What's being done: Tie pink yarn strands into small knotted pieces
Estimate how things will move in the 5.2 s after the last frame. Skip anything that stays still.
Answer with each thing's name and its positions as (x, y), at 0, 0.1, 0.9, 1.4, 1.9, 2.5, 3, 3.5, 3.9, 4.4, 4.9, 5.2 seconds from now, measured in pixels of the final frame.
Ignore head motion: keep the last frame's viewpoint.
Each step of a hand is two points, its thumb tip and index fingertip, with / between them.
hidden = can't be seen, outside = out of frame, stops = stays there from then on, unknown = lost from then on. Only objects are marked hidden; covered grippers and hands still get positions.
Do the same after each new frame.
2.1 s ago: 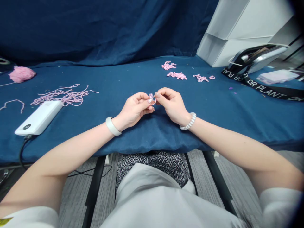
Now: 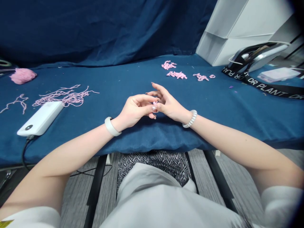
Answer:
knotted pink yarn piece: (155, 105) (155, 105) (154, 103) (154, 107) (152, 101) (152, 102) (151, 103) (153, 106) (154, 109) (153, 111) (152, 116) (153, 111)
left hand: (159, 108)/(158, 103) (159, 108)/(157, 105) (156, 101)/(151, 102) (158, 105)/(152, 106) (155, 98)/(149, 101) (154, 98)/(150, 101) (155, 100)/(149, 102) (157, 104)/(151, 106) (157, 108)/(153, 109) (149, 98)/(148, 99) (151, 99)/(152, 104) (150, 101)/(149, 103)
right hand: (153, 106)/(150, 85) (152, 107)/(149, 86) (163, 89)/(155, 85) (151, 97)/(156, 110) (152, 97)/(157, 105) (154, 103)/(157, 107) (154, 107)/(153, 109) (155, 109)/(157, 108) (156, 111)/(157, 110) (156, 113)/(154, 112) (154, 117)/(155, 119) (154, 112)/(158, 115)

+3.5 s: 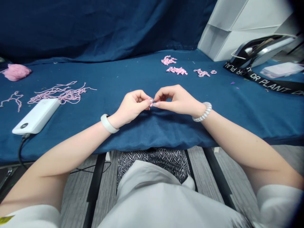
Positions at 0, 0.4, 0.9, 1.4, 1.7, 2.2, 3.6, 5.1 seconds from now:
knotted pink yarn piece: (152, 103) (152, 106) (152, 108) (151, 113) (152, 108) (154, 100) stops
left hand: (156, 101)/(150, 103) (156, 105)/(152, 106) (147, 94)/(146, 95) (149, 95)/(150, 100) (149, 97)/(148, 100) (155, 103)/(153, 101) (155, 102)/(152, 102) (151, 101)/(148, 103)
right hand: (154, 106)/(156, 105) (155, 108)/(156, 108) (155, 110)/(153, 110) (153, 115)/(154, 117) (153, 109)/(157, 112) (153, 100)/(156, 105) (153, 101)/(155, 105) (152, 97)/(155, 103)

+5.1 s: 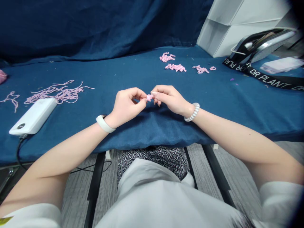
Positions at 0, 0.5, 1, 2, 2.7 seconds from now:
left hand: (149, 99)/(146, 101) (147, 98)/(146, 99) (145, 97)/(145, 98) (146, 99)/(147, 92) (152, 98)/(149, 99)
right hand: (150, 95)/(153, 101) (152, 92)/(157, 100) (152, 86)/(155, 98) (147, 99)/(154, 104) (147, 106)/(152, 107)

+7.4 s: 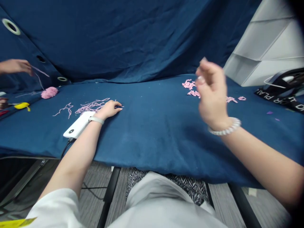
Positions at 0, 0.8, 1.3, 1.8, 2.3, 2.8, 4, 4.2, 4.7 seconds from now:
pink yarn strand: (121, 108) (129, 74) (150, 96) (188, 120) (173, 120) (171, 120) (165, 103) stops
left hand: (121, 109)/(121, 106) (133, 75)/(126, 66) (136, 87)/(136, 89) unknown
right hand: (190, 87)/(192, 71) (146, 104)/(147, 90) (155, 98)/(154, 106) (191, 102)/(191, 107) (173, 123)/(174, 129) (170, 129)/(173, 133) (193, 111)/(187, 110) (194, 110)/(197, 112) (198, 109)/(198, 111)

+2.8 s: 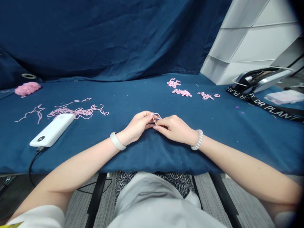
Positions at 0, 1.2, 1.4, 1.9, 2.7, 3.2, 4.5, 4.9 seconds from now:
pink yarn strand: (156, 118) (150, 101) (151, 100) (149, 99) (158, 120) (158, 120) (160, 121) (161, 121)
left hand: (156, 114)/(155, 118) (121, 95)/(118, 92) (120, 94)/(119, 93) (114, 89)/(116, 92) (160, 118)/(157, 122) (161, 119)/(156, 124) (162, 122)/(159, 126) (164, 123)/(158, 128)
right hand: (155, 127)/(158, 132) (177, 108)/(171, 108) (178, 107)/(180, 109) (181, 106)/(181, 108) (163, 121)/(162, 123) (164, 122)/(163, 123) (166, 114)/(162, 116) (160, 125)/(154, 121)

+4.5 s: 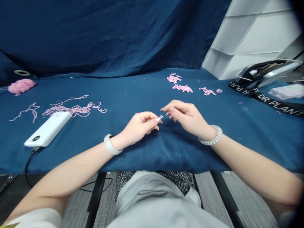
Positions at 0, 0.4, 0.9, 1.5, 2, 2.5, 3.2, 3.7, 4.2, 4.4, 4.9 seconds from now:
pink yarn strand: (160, 118) (161, 119) (162, 116) (173, 103) (172, 105) (163, 126) (171, 107) (174, 106) (166, 121) (162, 120) (157, 120)
left hand: (162, 120)/(159, 124) (164, 121)/(158, 126) (162, 120)/(162, 124) (156, 117)/(156, 120) (157, 118)/(155, 123) (156, 113)/(162, 110) (158, 120)/(160, 119) (161, 126)/(157, 129) (167, 144)/(168, 147) (161, 124)/(162, 130) (158, 114)/(155, 107)
right hand: (167, 111)/(162, 113) (160, 123)/(154, 119) (166, 112)/(165, 114) (196, 81)/(193, 89) (192, 83)/(190, 91) (166, 112)/(167, 116) (185, 91)/(183, 98) (189, 86)/(187, 92) (165, 108)/(167, 113) (163, 110)/(165, 116) (163, 114)/(163, 116)

